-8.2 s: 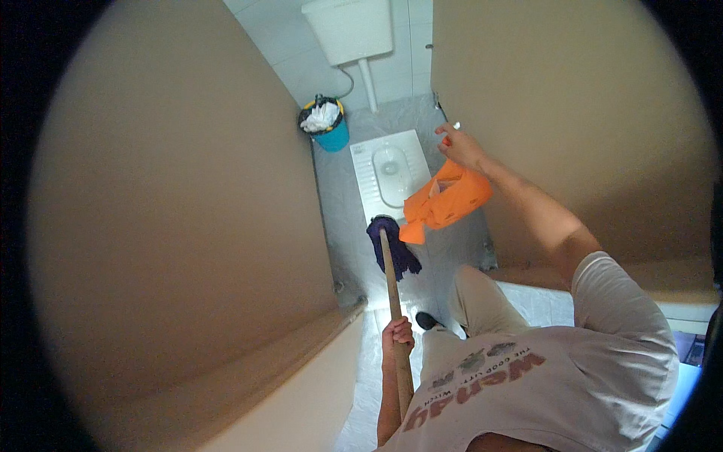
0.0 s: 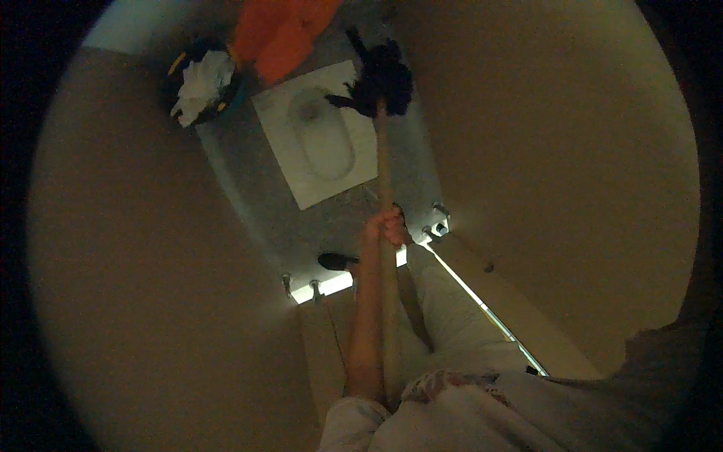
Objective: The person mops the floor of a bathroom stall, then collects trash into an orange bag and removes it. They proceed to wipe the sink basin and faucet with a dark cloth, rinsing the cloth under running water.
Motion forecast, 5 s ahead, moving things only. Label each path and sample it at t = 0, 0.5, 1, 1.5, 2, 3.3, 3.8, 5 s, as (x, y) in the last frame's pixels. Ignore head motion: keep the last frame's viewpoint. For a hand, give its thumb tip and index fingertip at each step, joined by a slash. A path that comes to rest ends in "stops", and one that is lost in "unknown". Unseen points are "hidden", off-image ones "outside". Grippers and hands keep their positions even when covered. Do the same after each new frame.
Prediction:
orange plastic bag: hidden hidden (242, 17) (169, 59) (239, 94) (227, 114) (246, 120) (260, 87)
dark mop with wooden handle: (384, 153) (324, 247) (235, 260) (249, 255) (241, 248) (222, 236) stops
teal waste bin with black liner: (203, 86) (203, 86) (203, 86) (203, 86) (203, 86) (189, 109) (186, 131) (265, 161)
bunch of used white tissues: (202, 86) (202, 86) (202, 86) (202, 86) (202, 86) (185, 114) (166, 140) (236, 131)
left hand: (385, 208)/(387, 218) (350, 336)/(351, 346) (275, 318)/(276, 331) (276, 340)/(271, 343) (260, 313)/(253, 306) (217, 126)/(208, 120) (188, 186)/(180, 166) (265, 180)/(259, 164)

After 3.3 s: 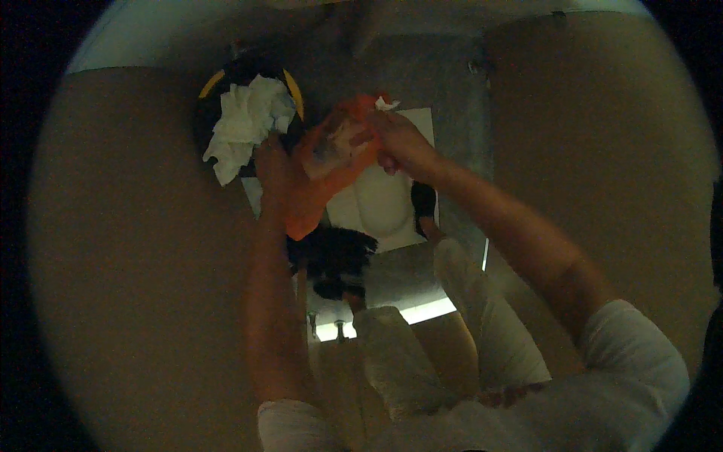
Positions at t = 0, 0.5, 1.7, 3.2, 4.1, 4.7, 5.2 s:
orange plastic bag: (333, 158) (357, 171) (367, 121) (360, 166) (334, 186) (339, 193) (329, 200)
teal waste bin with black liner: (251, 115) (254, 153) (366, 220) (423, 220) (389, 249) (406, 245) (387, 273)
bunch of used white tissues: (246, 122) (223, 161) (331, 173) (300, 162) stops
left hand: (291, 149)/(277, 138) (254, 227)/(245, 201) (361, 240)/(352, 217) (356, 212)/(365, 207) (302, 226)/(306, 223) (316, 246)/(318, 233) (338, 218)/(320, 206)
right hand: (367, 114)/(358, 133) (372, 99)/(365, 119) (391, 112)/(388, 121) (395, 216)/(397, 184) (370, 220)/(383, 189) (378, 207)/(375, 179) (360, 198)/(365, 190)

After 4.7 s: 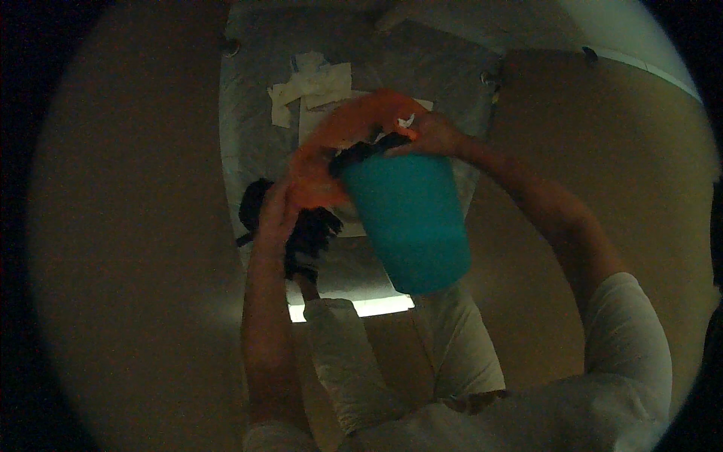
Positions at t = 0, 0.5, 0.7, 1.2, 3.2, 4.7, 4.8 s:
orange plastic bag: (345, 130) (333, 132) (388, 155) (332, 159) (266, 176) (318, 150) (314, 157)
teal waste bin with black liner: (404, 215) (375, 243) (353, 228) (340, 300) (386, 213) (434, 202) (424, 209)
left hand: (294, 186)/(300, 174) (336, 156)/(317, 139) (289, 143)/(276, 141) (292, 185)/(287, 189) (275, 226)/(276, 210) (398, 201)/(399, 183) (397, 195)/(396, 179)
right hand: (389, 159)/(391, 130) (375, 137)/(378, 135) (412, 148)/(407, 167) (370, 178)/(366, 190) (309, 290)/(293, 274) (429, 255)/(427, 246) (417, 268)/(415, 258)

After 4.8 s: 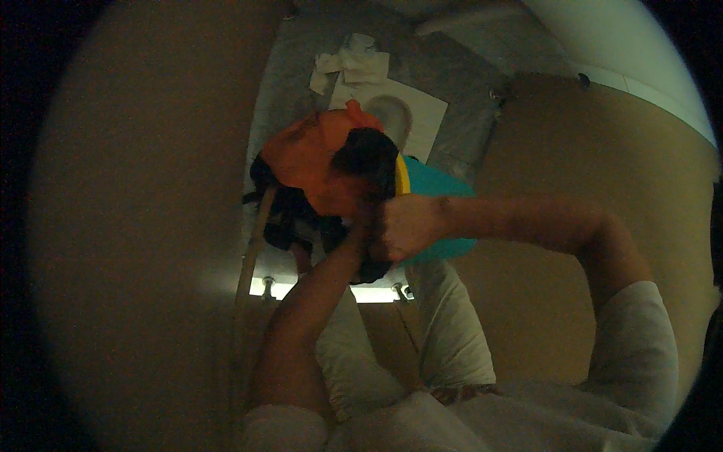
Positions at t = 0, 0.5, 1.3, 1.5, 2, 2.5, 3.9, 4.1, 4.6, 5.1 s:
orange plastic bag: (312, 158) (310, 149) (311, 163) (306, 167) (300, 175) (297, 182) (296, 170) (302, 166) (298, 150) (297, 188)
teal waste bin with black liner: (401, 198) (426, 195) (359, 11) (317, 6) (340, 25) stops
bunch of used white tissues: (351, 64) (351, 64) (351, 64) (351, 64) (351, 64) (334, 85) hidden hidden (297, 154) (300, 198)
left hand: (379, 197)/(379, 184) (328, 197)/(324, 189) (263, 205)/(256, 196) (256, 225)/(253, 220) (249, 253)/(245, 247) (249, 269)/(246, 266) (226, 241)/(230, 233) (236, 241)/(239, 235) (238, 229)/(247, 218) (219, 297)/(231, 258)
right hand: (392, 250)/(392, 242) (433, 240)/(431, 230) (388, 71)/(369, 54) (336, 68)/(318, 54) (331, 87)/(331, 69) (296, 93)/(322, 66) (331, 107)/(329, 97) (336, 74)/(339, 66) (313, 178)/(305, 165) (327, 153)/(330, 133)

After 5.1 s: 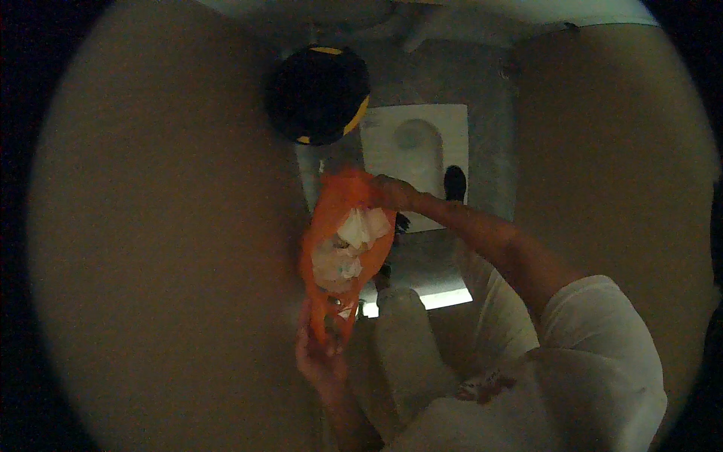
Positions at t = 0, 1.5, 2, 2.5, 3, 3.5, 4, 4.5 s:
orange plastic bag: (345, 243) (393, 307) (475, 233) (508, 237) (494, 258) (509, 259) (497, 286) (502, 307)
dark mop with wooden handle: (334, 227) (334, 227) (338, 235) (368, 219) (397, 152) (424, 209) (424, 213) (407, 134)
left hand: (296, 333)/(303, 305) (433, 344)/(425, 325) (352, 330)/(340, 323) (399, 305)/(397, 313) (456, 208)/(448, 213) (458, 284)/(453, 285) (445, 287)/(443, 290) (454, 202)/(444, 208)
right hand: (368, 200)/(367, 180) (459, 287)/(450, 283) (500, 254)/(498, 254) (525, 264)/(523, 259) (518, 281)/(520, 276) (529, 291)/(527, 293) (525, 323)/(526, 321) (520, 331)/(520, 327)

